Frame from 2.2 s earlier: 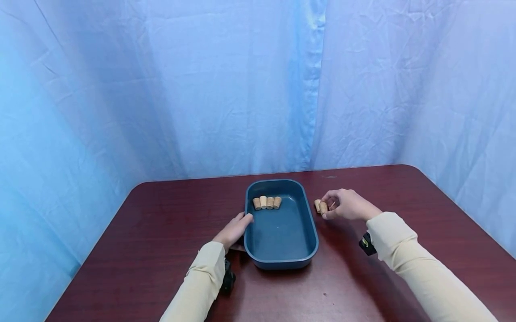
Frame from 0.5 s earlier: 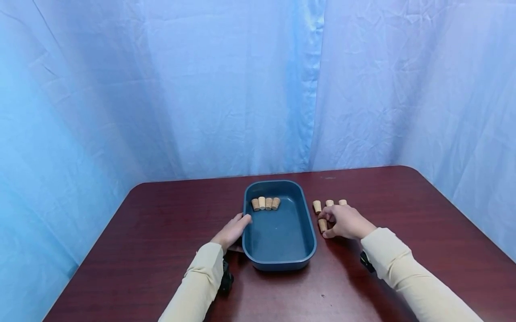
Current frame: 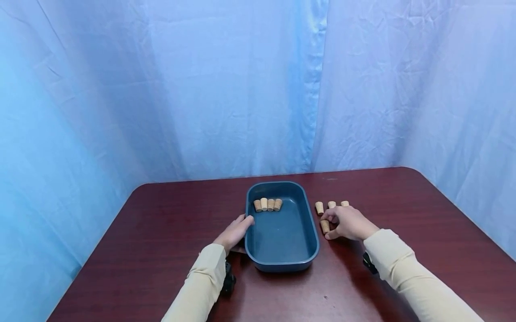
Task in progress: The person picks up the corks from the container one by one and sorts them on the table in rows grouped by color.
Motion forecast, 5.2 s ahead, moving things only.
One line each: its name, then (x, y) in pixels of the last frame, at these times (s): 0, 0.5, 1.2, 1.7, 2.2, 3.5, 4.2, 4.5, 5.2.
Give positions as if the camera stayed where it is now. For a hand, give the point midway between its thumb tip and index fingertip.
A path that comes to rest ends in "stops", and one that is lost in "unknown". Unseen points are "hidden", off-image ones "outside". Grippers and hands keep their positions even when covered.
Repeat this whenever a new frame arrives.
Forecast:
brown cork: (278, 205) (278, 205) (278, 205) (278, 205) (278, 205) (278, 205) (277, 204) (277, 203) (279, 188)
right hand: (327, 229) (327, 229) (317, 201) (296, 183) (282, 185) (280, 202) (281, 203) (280, 202) (282, 190)

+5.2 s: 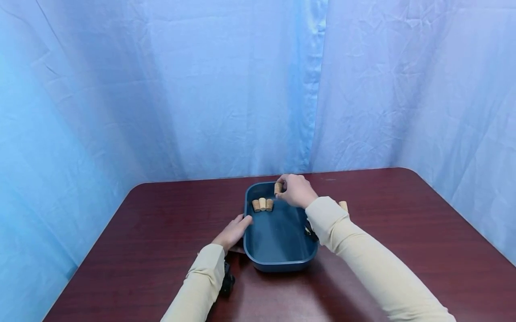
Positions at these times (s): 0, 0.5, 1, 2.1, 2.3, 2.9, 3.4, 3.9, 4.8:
brown cork: (278, 188) (292, 187) (309, 193) (336, 216) (337, 220) (337, 224) stops
right hand: (280, 189) (294, 188) (311, 195) (339, 220) (341, 223) (340, 226) (341, 227) (341, 226) (333, 205)

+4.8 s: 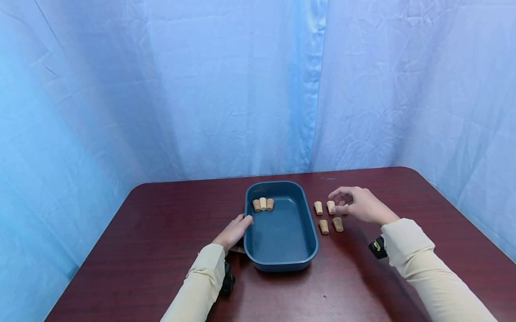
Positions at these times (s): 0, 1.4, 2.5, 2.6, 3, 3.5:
right hand: (334, 205) (285, 185) (274, 198) (274, 198) (273, 202) (273, 204)

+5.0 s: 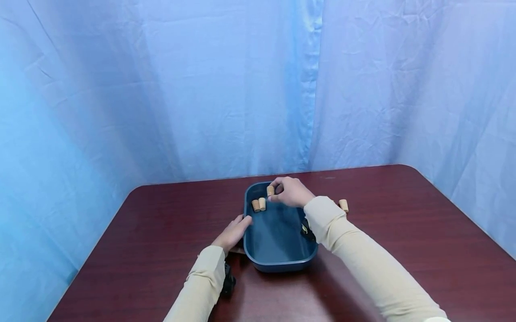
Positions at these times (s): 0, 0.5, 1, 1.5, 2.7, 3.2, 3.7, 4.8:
brown cork: (271, 191) (279, 185) (297, 185) (321, 190) (349, 215) (351, 219) stops
right hand: (273, 193) (282, 187) (300, 187) (322, 192) (352, 217) stops

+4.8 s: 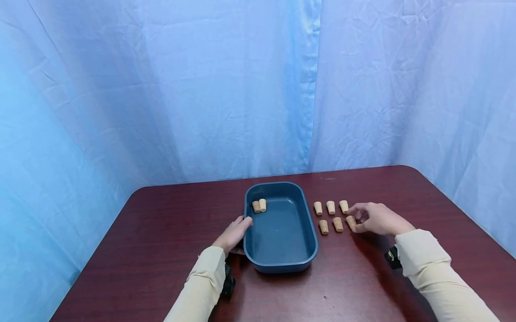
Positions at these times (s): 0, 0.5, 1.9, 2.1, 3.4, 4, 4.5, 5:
right hand: (354, 221) (347, 203) (313, 192) (307, 190) (270, 190) (264, 197) (266, 201) (265, 203)

